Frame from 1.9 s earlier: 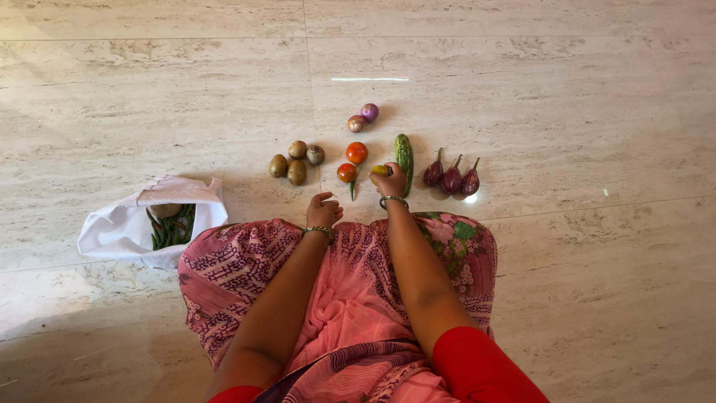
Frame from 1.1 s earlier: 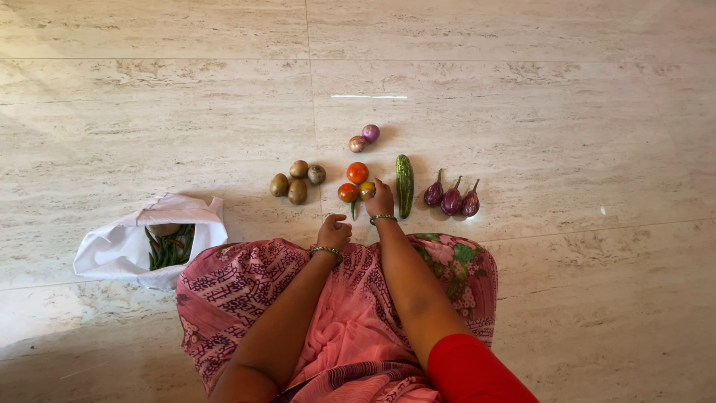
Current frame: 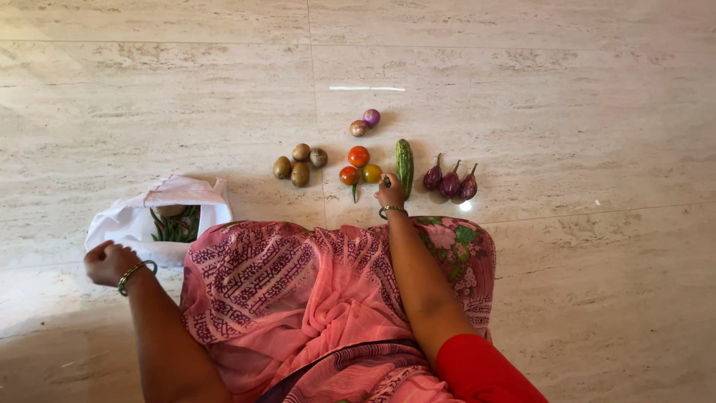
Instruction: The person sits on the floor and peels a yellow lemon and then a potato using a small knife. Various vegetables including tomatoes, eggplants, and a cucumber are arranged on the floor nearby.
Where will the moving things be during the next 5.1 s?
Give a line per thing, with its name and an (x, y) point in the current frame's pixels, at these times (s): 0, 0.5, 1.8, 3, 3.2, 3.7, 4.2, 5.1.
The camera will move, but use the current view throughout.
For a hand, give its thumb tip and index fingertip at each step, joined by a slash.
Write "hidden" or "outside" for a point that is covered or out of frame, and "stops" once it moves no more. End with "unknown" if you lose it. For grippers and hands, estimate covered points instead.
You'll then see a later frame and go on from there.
large pale brown potato: (170, 209) (170, 209) hidden (322, 199) (332, 208) (329, 202) (334, 201) (331, 211)
small dark metallic peeling tool: (386, 181) (385, 182) (377, 184) (366, 193) (347, 212) (347, 207) (351, 201) (345, 217)
left hand: (109, 245)/(108, 238) (157, 241)/(141, 235) (204, 216)/(169, 200) (321, 196)/(317, 193) (333, 205)/(335, 204) (327, 197)/(329, 192) (331, 196)/(332, 190) (326, 198)/(332, 197)
right hand: (379, 178)/(380, 171) (379, 178)/(380, 171) (371, 182)/(371, 176) (360, 193)/(360, 185) (343, 211)/(343, 200) (343, 207)/(342, 194) (346, 198)/(345, 186) (345, 218)/(341, 202)

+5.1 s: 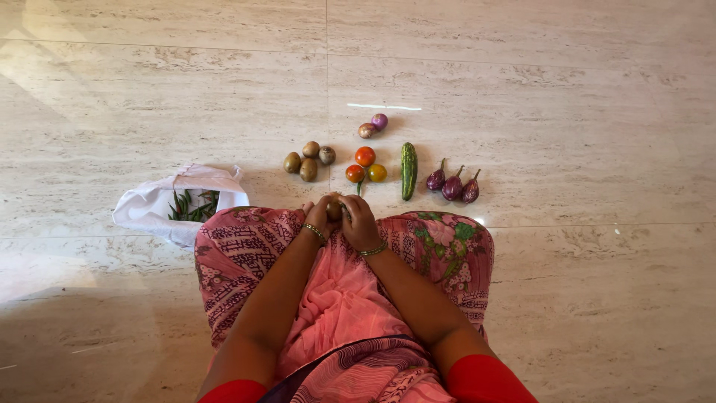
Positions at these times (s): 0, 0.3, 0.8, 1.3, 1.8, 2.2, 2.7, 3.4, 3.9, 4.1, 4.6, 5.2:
small dark metallic peeling tool: (346, 212) (355, 207) (351, 205) (336, 210) (351, 202) (338, 211) (350, 207) (351, 202) stops
left hand: (330, 196)/(337, 197) (340, 202)/(348, 202) (335, 197)/(343, 197) (331, 197)/(339, 197) (340, 200)/(346, 199) (327, 197)/(334, 196) (333, 197)/(340, 195) (331, 196)/(338, 194) (339, 199)/(342, 196) stops
right hand: (346, 212)/(342, 197) (354, 205)/(351, 193) (352, 209)/(351, 196) (346, 214)/(341, 200) (353, 205)/(351, 193) (343, 215)/(339, 201) (349, 209)/(347, 195) (350, 203)/(349, 190) stops

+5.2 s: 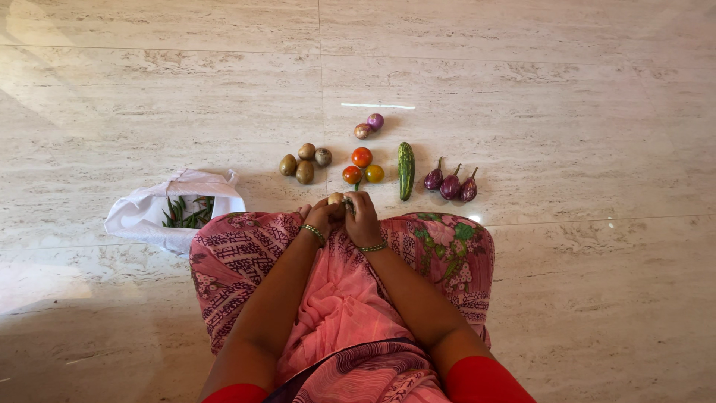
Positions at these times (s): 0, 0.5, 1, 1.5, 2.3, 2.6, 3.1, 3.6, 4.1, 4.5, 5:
small dark metallic peeling tool: (349, 205) (337, 214) (348, 203) (354, 199) (357, 201) (344, 210) (359, 200) (355, 203) (343, 213) (353, 205) (347, 207)

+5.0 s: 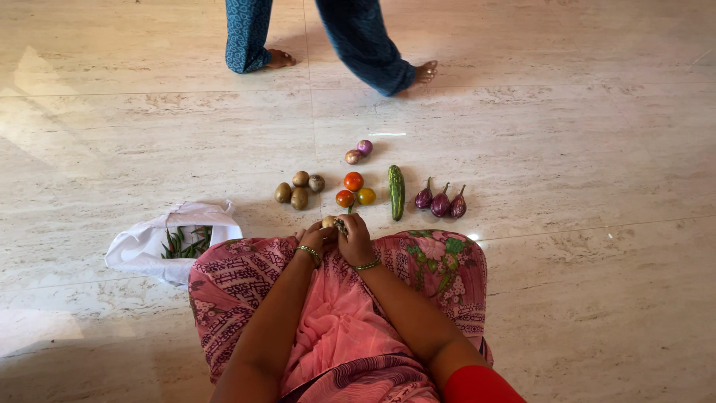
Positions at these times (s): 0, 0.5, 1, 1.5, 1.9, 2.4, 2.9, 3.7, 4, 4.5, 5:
left hand: (332, 225)/(333, 220) (329, 225)/(329, 220) (333, 229)/(335, 222) (323, 224)/(325, 222) (330, 229)/(330, 223) (325, 226)/(324, 221) (320, 225)/(316, 220) (321, 225)/(324, 222) (327, 229)/(328, 224) (322, 228)/(322, 221) (331, 231)/(333, 224)

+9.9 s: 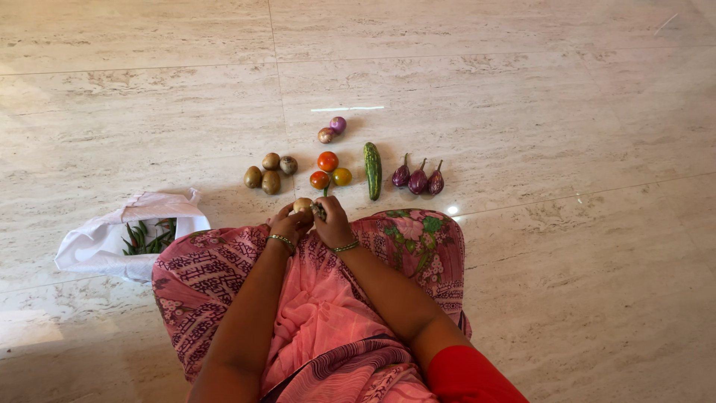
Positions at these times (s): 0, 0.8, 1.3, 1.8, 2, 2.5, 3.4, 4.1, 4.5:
right hand: (315, 211)/(316, 202) (314, 213)/(315, 202) (323, 208)/(325, 196) (313, 219)/(310, 206) (322, 210)/(323, 199) (312, 221)/(309, 209) (325, 205)/(330, 196) (311, 226)/(306, 209) (312, 226)/(306, 209)

